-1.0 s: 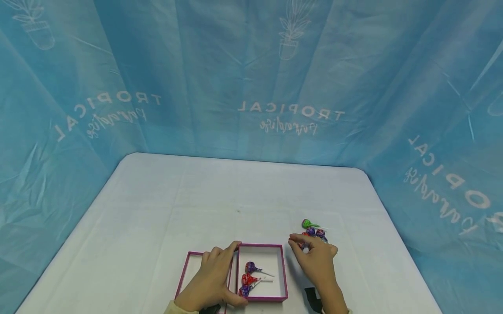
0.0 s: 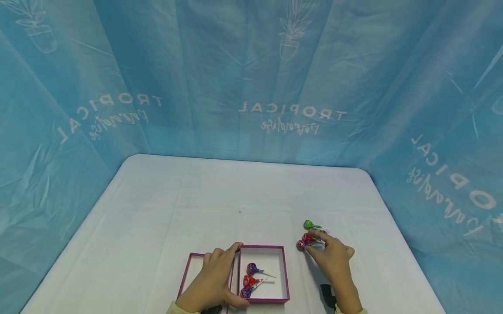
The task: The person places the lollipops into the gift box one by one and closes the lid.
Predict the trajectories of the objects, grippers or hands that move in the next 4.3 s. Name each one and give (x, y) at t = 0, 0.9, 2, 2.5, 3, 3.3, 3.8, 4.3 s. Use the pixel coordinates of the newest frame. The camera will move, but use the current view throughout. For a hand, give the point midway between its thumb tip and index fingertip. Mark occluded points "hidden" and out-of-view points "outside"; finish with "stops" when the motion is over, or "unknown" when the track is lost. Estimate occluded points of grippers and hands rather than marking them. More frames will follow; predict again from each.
purple and red lollipop: (300, 246) (301, 247) (293, 240) (274, 244) (262, 255) (259, 258) (255, 260) (251, 262)
right hand: (308, 240) (303, 245) (294, 242) (275, 246) (263, 257) (259, 262) (254, 264) (251, 265)

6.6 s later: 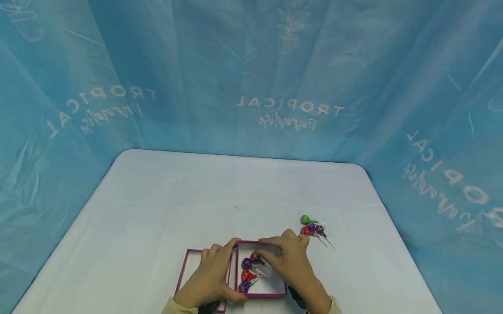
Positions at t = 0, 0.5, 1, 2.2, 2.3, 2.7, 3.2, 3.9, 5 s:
red lollipop: (306, 231) (306, 231) (306, 231) (306, 231) (306, 231) (303, 232) (303, 236) (302, 235) (257, 254)
right hand: (259, 249) (284, 229) (304, 225) (307, 228) (306, 229) (305, 232) (306, 238) (305, 237) (257, 256)

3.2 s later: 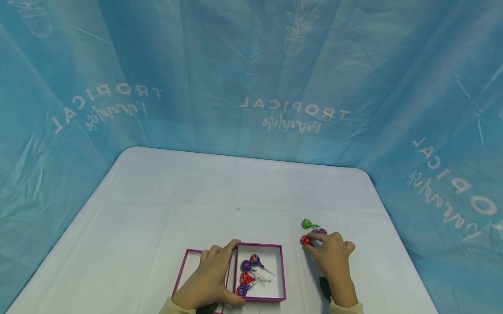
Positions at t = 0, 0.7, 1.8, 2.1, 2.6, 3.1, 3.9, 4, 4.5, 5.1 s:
red lollipop: (305, 240) (304, 239) (259, 257) (251, 263) (246, 270) (246, 274) (249, 275) stops
right hand: (308, 242) (307, 241) (258, 259) (251, 267) (245, 274) (245, 278) (250, 280) stops

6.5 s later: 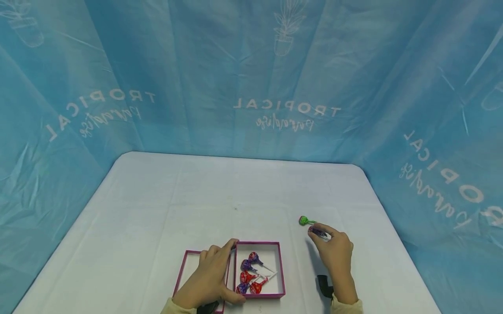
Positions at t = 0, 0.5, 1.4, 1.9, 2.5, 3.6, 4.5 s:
purple lollipop: (312, 230) (312, 231) (309, 233) (309, 233) (299, 235) (254, 257) (250, 269)
right hand: (314, 230) (315, 230) (312, 235) (312, 235) (300, 236) (254, 262) (249, 272)

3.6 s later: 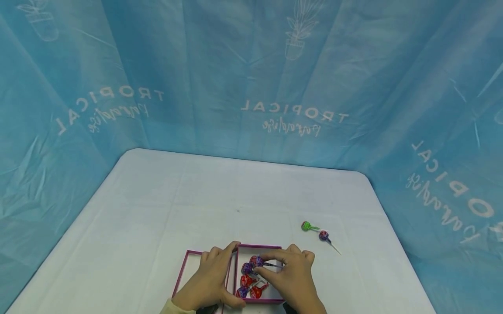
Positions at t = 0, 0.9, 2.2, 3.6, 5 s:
purple lollipop: (257, 261) (252, 272) stops
right hand: (257, 266) (251, 276) (253, 277) (319, 224) (325, 234)

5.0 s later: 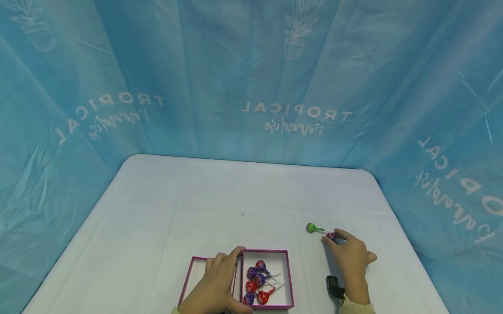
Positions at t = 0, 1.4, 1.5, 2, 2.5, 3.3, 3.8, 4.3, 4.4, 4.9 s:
purple and red lollipop: (330, 236) (331, 237) (331, 236) (319, 236) (300, 241) (282, 249) (271, 254) (267, 260) (265, 261) (262, 265)
right hand: (332, 236) (333, 239) (333, 237) (320, 236) (299, 242) (281, 251) (270, 257) (266, 263) (265, 264) (263, 269)

